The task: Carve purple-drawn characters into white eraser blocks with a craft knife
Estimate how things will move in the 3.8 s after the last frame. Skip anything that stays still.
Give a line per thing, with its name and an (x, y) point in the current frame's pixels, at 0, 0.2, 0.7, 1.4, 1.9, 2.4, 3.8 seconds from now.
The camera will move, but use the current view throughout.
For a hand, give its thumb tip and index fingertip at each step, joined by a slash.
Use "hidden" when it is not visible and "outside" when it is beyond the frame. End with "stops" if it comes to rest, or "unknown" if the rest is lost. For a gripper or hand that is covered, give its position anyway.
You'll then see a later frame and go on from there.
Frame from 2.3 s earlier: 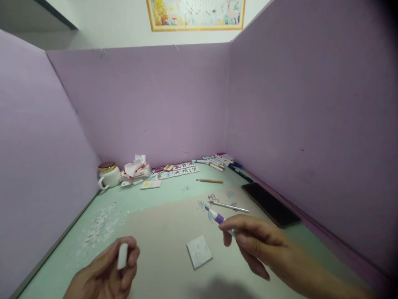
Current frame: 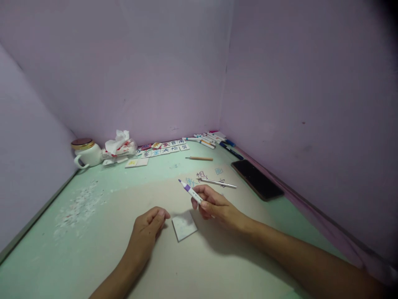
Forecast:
white marker with purple tip: (197, 197) (199, 195) (198, 197) (206, 189) (209, 199) (213, 200) (222, 201)
left hand: (167, 208)/(169, 221) (167, 208)/(169, 220) (168, 208)/(169, 221) (183, 242)/(177, 218) (185, 237)/(180, 219) (185, 240)/(181, 224) (180, 189)/(185, 203)
right hand: (199, 204)/(192, 194) (203, 209)/(192, 189) (204, 210)/(190, 195) (207, 204)/(196, 186) (203, 188)/(194, 200) (194, 202)/(194, 203) (204, 193)/(202, 194)

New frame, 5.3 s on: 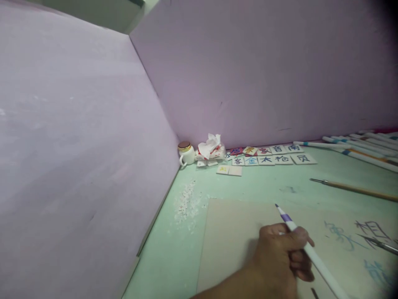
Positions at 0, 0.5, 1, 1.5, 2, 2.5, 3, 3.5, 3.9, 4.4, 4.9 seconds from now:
white marker with purple tip: (311, 252) (310, 251) (330, 263) (376, 278) outside outside outside outside outside outside outside
white square eraser block: outside outside outside outside outside (335, 285) (333, 283) (333, 283) (333, 283) (332, 282) (330, 282)
left hand: (313, 235)/(304, 243) (317, 238)/(309, 245) (323, 238)/(314, 249) (370, 271)/(342, 283) outside/(322, 291) (329, 297)/(300, 248) (321, 289)/(305, 255) (321, 289)/(305, 254) (320, 291)/(304, 253) (316, 286)/(302, 252) (318, 291)/(302, 254)

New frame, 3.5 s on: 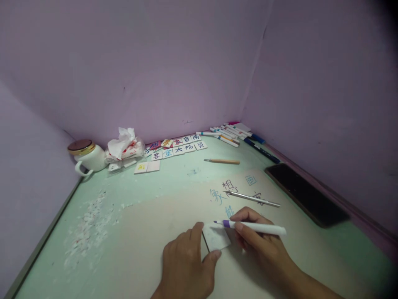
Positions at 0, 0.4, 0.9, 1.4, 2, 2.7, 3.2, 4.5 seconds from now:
white marker with purple tip: (252, 227) (251, 226) (253, 230) (256, 234) (267, 247) (262, 241) (263, 244) (250, 247)
left hand: (209, 250)/(202, 225) (209, 251)/(201, 225) (207, 248)/(201, 224) (208, 251)/(201, 226) (212, 260)/(204, 229) stops
right hand: (235, 221)/(233, 226) (234, 219)/(232, 225) (234, 222)/(235, 231) (237, 225)/(238, 234) (239, 234)/(242, 241) (239, 231)/(238, 237) (236, 232)/(239, 239) (229, 239)/(231, 247)

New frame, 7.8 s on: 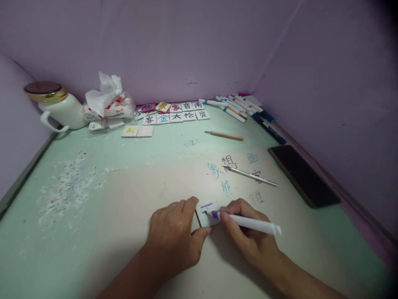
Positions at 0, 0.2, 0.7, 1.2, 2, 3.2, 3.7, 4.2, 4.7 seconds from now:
white marker with purple tip: (244, 222) (246, 219) (254, 214) (245, 228) (252, 219) (248, 226) (254, 217) (254, 224) (257, 219)
right hand: (223, 213)/(225, 223) (224, 211)/(225, 220) (232, 206)/(233, 216) (222, 219)/(224, 228) (228, 211)/(231, 222) (224, 217)/(227, 228) (230, 209)/(234, 221) (229, 213)/(232, 226) (232, 209)/(235, 221)

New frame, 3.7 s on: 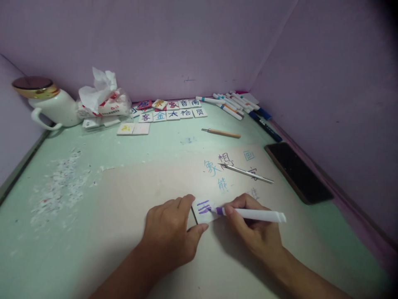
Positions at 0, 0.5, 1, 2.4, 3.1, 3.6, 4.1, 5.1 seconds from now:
white marker with purple tip: (249, 213) (249, 220) (252, 215) (240, 219) (238, 221) (240, 225) (243, 231) (252, 230)
right hand: (226, 206)/(229, 217) (224, 210)/(228, 223) (228, 206)/(231, 218) (219, 210)/(217, 214) (218, 212)/(217, 215) (218, 215)/(218, 219) (220, 219)/(222, 227) (229, 224)/(229, 228)

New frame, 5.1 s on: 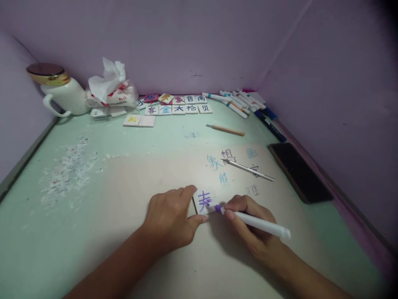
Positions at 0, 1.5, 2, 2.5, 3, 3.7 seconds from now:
white marker with purple tip: (251, 220) (252, 232) (246, 230) (245, 230) (248, 230) (245, 225)
right hand: (228, 214)/(228, 218) (230, 221)/(232, 228) (224, 221)/(225, 225) (223, 220)/(222, 224) (224, 220)/(228, 231) (223, 216)/(224, 223)

